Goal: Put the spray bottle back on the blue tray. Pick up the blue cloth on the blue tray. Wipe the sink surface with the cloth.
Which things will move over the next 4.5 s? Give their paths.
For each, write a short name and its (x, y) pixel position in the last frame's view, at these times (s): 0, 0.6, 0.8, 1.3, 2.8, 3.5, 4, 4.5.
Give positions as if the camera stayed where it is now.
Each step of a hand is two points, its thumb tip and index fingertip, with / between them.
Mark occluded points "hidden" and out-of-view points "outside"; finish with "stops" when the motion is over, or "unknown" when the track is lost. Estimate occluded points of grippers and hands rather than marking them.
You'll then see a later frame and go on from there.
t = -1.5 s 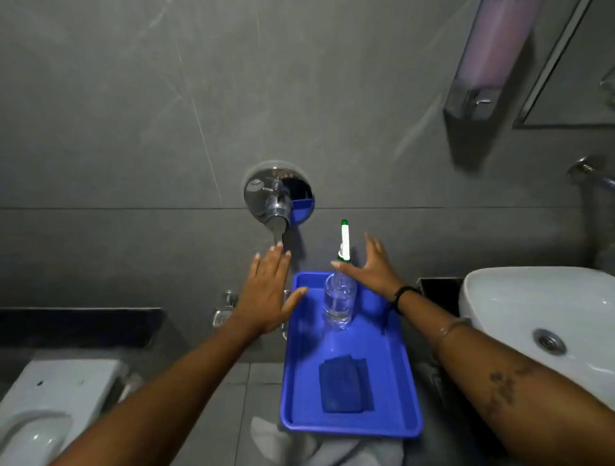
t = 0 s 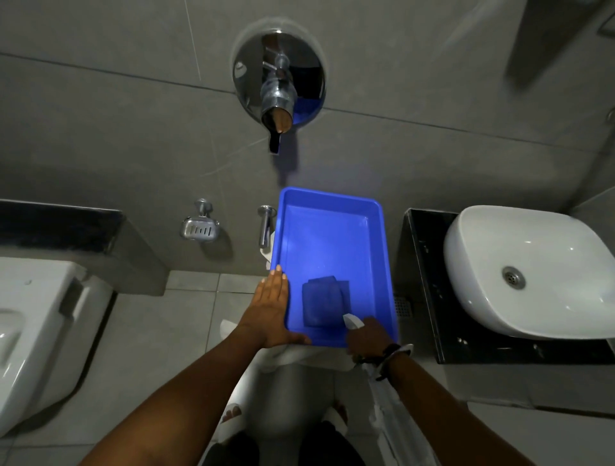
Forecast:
clear spray bottle with white and green nozzle: (390, 405) (386, 397) (390, 355) (337, 203) (331, 207) stops
folded blue cloth: (325, 302) (325, 302) (325, 302) (325, 302) (339, 289) (424, 290) (456, 337) (437, 294)
left hand: (313, 337)/(284, 272) (317, 338)/(285, 273) (315, 340)/(284, 273) (313, 338)/(282, 273) (340, 288)/(341, 286) (432, 305)/(423, 296) (487, 404)/(469, 345) (468, 352)/(448, 298)
right hand: (343, 329)/(351, 333) (344, 323)/(352, 327) (371, 269)/(365, 262) (344, 169)/(343, 151) (356, 297)/(365, 295) (559, 300)/(556, 300) (530, 289)/(531, 288) (525, 290)/(536, 289)

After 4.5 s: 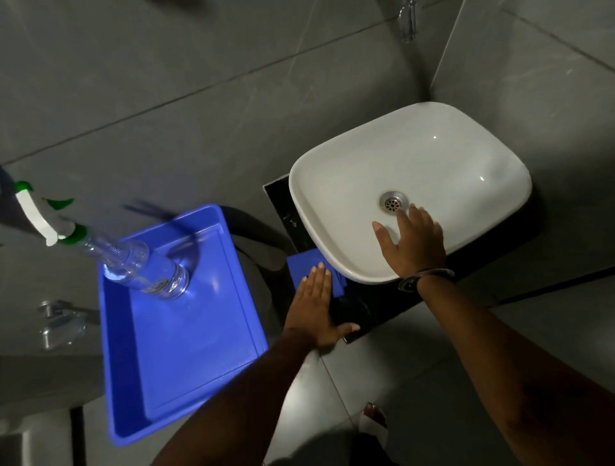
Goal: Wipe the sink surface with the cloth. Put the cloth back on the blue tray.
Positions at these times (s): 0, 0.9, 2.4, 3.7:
folded blue cloth: (313, 272) (315, 271) hidden (200, 358)
left hand: (359, 323)/(327, 270) (359, 343)/(334, 275) (381, 233)/(327, 200) (183, 354)/(193, 347)
right hand: (378, 228)/(399, 215) (376, 228)/(395, 219) (465, 236)/(486, 208) (211, 352)/(206, 336)

